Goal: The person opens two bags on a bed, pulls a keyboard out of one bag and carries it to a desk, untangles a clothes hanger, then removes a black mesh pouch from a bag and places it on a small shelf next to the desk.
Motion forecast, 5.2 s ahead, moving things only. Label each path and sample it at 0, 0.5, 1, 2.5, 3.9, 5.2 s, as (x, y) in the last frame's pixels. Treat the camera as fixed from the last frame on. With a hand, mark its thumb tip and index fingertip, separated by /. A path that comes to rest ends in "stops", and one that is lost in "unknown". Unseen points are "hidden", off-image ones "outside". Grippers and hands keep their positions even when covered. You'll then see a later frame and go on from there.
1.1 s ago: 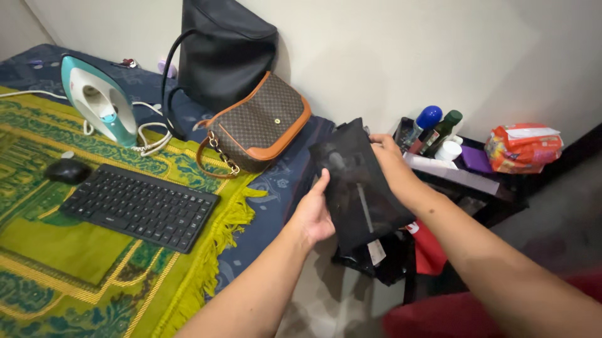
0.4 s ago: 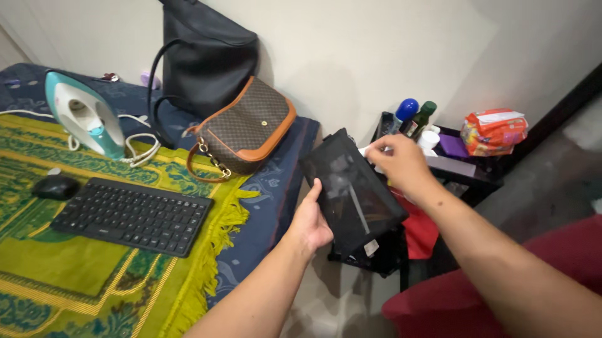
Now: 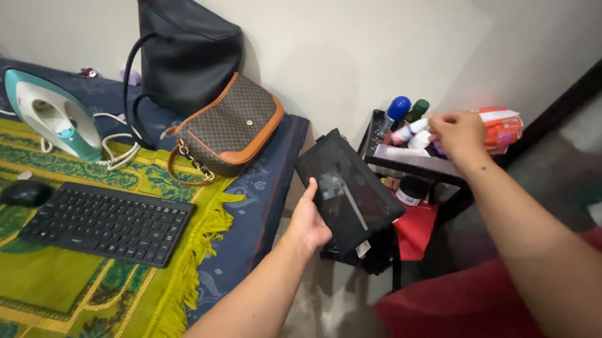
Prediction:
black mesh pouch: (348, 192) (338, 181) (334, 162) (317, 170) (334, 201) (397, 214)
left hand: (313, 177)/(342, 181) (305, 171)/(333, 172) (314, 157)/(315, 150) (279, 142)/(285, 142) (299, 174)/(302, 176) (338, 204)/(336, 202)
right hand: (433, 120)/(429, 129) (427, 132)/(431, 132) (419, 128)/(426, 127) (343, 164)/(342, 153) (406, 183)/(412, 189) (400, 213)/(396, 207)

